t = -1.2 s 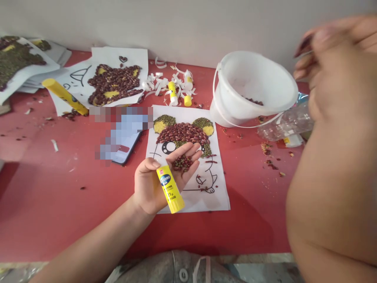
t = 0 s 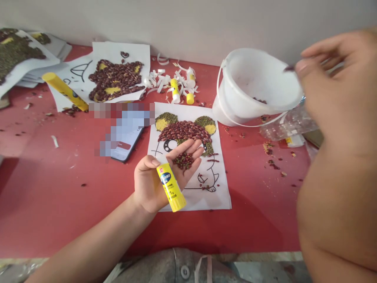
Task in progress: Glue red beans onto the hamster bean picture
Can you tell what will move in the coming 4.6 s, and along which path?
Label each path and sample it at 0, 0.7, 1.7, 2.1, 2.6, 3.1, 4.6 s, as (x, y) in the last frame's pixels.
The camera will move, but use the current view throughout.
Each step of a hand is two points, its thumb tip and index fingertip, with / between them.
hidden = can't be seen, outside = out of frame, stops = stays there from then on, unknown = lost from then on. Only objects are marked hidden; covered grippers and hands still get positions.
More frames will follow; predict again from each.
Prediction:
left hand: (161, 161)/(192, 139) (162, 161)/(187, 140) (161, 162)/(192, 141) (160, 161)/(183, 145) (162, 161)/(183, 145) (161, 162)/(191, 140) (160, 166)/(193, 150)
right hand: (296, 78)/(293, 62) (193, 160)/(181, 163) (246, 102)/(237, 98) (183, 163)/(181, 162) (187, 155)/(184, 160) (291, 75)/(283, 67) (284, 73)/(277, 78)

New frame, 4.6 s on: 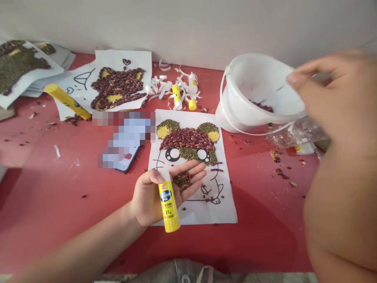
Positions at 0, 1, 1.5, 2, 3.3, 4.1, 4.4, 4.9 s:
yellow glue stick with blue label: (168, 204) (162, 197) (162, 199) (163, 199) (172, 209) (169, 213) stops
small green bean: hidden hidden hidden hidden (182, 185) (178, 194) stops
left hand: (162, 181)/(197, 162) (158, 179)/(195, 165) (158, 180)/(194, 166) (159, 180)/(193, 164) (198, 197)/(185, 202) (198, 211)/(180, 218) (198, 211)/(179, 218) (196, 215)/(178, 219)
right hand: (296, 81)/(287, 85) (221, 143)/(219, 147) (225, 147)/(224, 151) (283, 130)/(273, 104) (186, 181)/(186, 189) (182, 190)/(181, 199) (181, 191)/(181, 199) (182, 194)/(181, 203)

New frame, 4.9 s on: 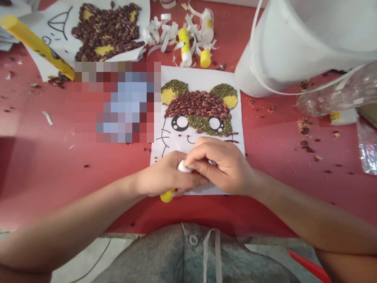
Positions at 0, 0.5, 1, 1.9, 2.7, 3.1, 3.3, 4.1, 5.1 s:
yellow glue stick with blue label: (175, 182) (174, 182) (173, 181) (172, 181) (170, 175) (165, 170) (165, 171) (177, 179) (174, 182)
handful of mixed red and green beans: hidden hidden hidden hidden (182, 160) (180, 149) (182, 148) hidden hidden
small green bean: (186, 165) (187, 166) (196, 152) hidden hidden hidden hidden hidden hidden
small green bean: hidden hidden hidden hidden hidden hidden hidden (188, 148) (186, 162)
left hand: (206, 185)/(186, 189) (207, 184)/(190, 186) (207, 182)/(186, 182) (208, 182)/(185, 183) (189, 148)/(187, 158) (172, 133)/(198, 128) (171, 135)/(196, 129) (207, 168)/(200, 168) (207, 178)/(192, 180)
right hand: (190, 161)/(190, 171) (192, 164)/(190, 173) (196, 146)/(200, 153) (206, 128)/(202, 137) (213, 121)/(218, 127) (207, 135)/(205, 145) (198, 145)/(192, 150) (190, 145)/(191, 153) (188, 159)/(189, 164)

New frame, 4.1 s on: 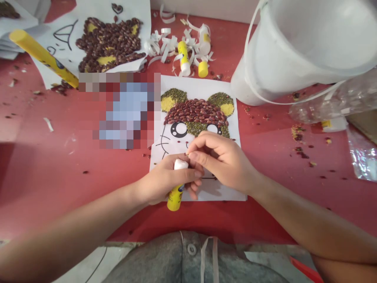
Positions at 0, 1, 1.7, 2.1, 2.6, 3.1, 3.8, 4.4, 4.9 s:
yellow glue stick with blue label: (177, 186) (174, 189) (174, 190) (175, 190) (174, 190) (173, 189) (172, 190) (169, 190) (169, 190)
small green bean: (187, 155) (185, 169) (186, 170) (186, 171) (188, 173) (190, 170) (189, 167) stops
left hand: (206, 175)/(200, 175) (206, 185)/(191, 186) (206, 186)/(191, 188) (208, 186)/(191, 189) (210, 187)/(190, 190) (209, 187)/(193, 183) (210, 187)/(190, 185) (206, 186)/(187, 186) (209, 189)/(187, 188)
right hand: (190, 152)/(191, 160) (188, 167)/(188, 171) (189, 166)/(188, 174) (189, 165)/(190, 176) (190, 169)/(192, 177) (191, 165)/(193, 172) (191, 163)/(192, 170) (194, 171)/(187, 174) (194, 174)/(186, 174)

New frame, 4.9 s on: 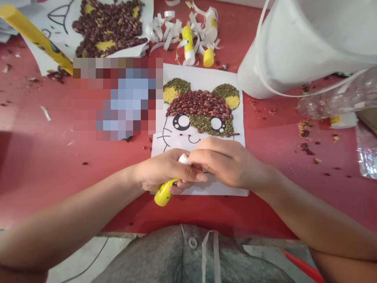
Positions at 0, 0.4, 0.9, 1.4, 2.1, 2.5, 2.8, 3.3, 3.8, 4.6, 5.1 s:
yellow glue stick with blue label: (171, 182) (171, 182) (171, 182) (170, 182) (168, 182) (169, 182) (169, 182) (169, 173) (165, 170) (166, 174) (169, 175)
handful of mixed red and green beans: hidden hidden hidden hidden hidden hidden hidden (182, 160) (183, 148) (183, 152) (183, 155)
small green bean: (190, 157) (190, 157) (198, 140) (205, 127) hidden hidden hidden hidden hidden hidden hidden
left hand: (212, 181)/(189, 181) (210, 181)/(191, 178) (212, 179)/(192, 178) (212, 181)/(190, 178) (210, 182)/(188, 178) (210, 181)/(188, 179) (207, 178)/(187, 176) (191, 149)/(195, 152) (172, 137)/(200, 129) (175, 148)/(205, 129) (178, 158)/(209, 133)
right hand: (197, 166)/(189, 166) (201, 159)/(193, 164) (199, 164)/(191, 167) (209, 126)/(208, 132) (200, 126)/(199, 133) (209, 129)/(198, 131) (211, 131)/(196, 131) (213, 124)/(217, 128) (204, 140)/(198, 144) (195, 150)/(189, 156) (191, 153)/(189, 157)

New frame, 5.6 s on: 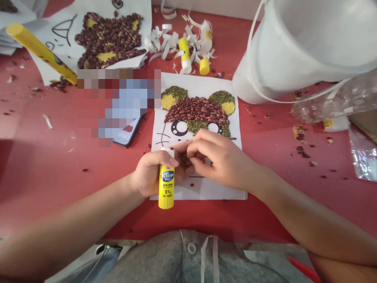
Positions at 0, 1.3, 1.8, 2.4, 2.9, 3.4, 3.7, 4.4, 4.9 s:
yellow glue stick with blue label: (167, 182) (172, 186) (172, 187) (171, 187) (171, 188) (170, 188) (170, 188) (169, 187) (164, 181)
small green bean: hidden (185, 166) (186, 167) (189, 170) (207, 130) (192, 132) (193, 133) hidden hidden
left hand: (177, 164)/(200, 148) (204, 180)/(194, 186) (203, 180)/(193, 185) (204, 182)/(198, 186) (203, 182)/(199, 185) (203, 181)/(198, 185) (204, 181)/(198, 185) (202, 178)/(197, 180) (180, 157)/(202, 149)
right hand: (194, 156)/(192, 163) (188, 161)/(187, 170) (186, 161)/(187, 171) (187, 164)/(190, 173) (206, 127)/(206, 133) (196, 130)/(193, 135) (198, 131)/(192, 134) (209, 135)/(191, 133) (209, 140)/(198, 142)

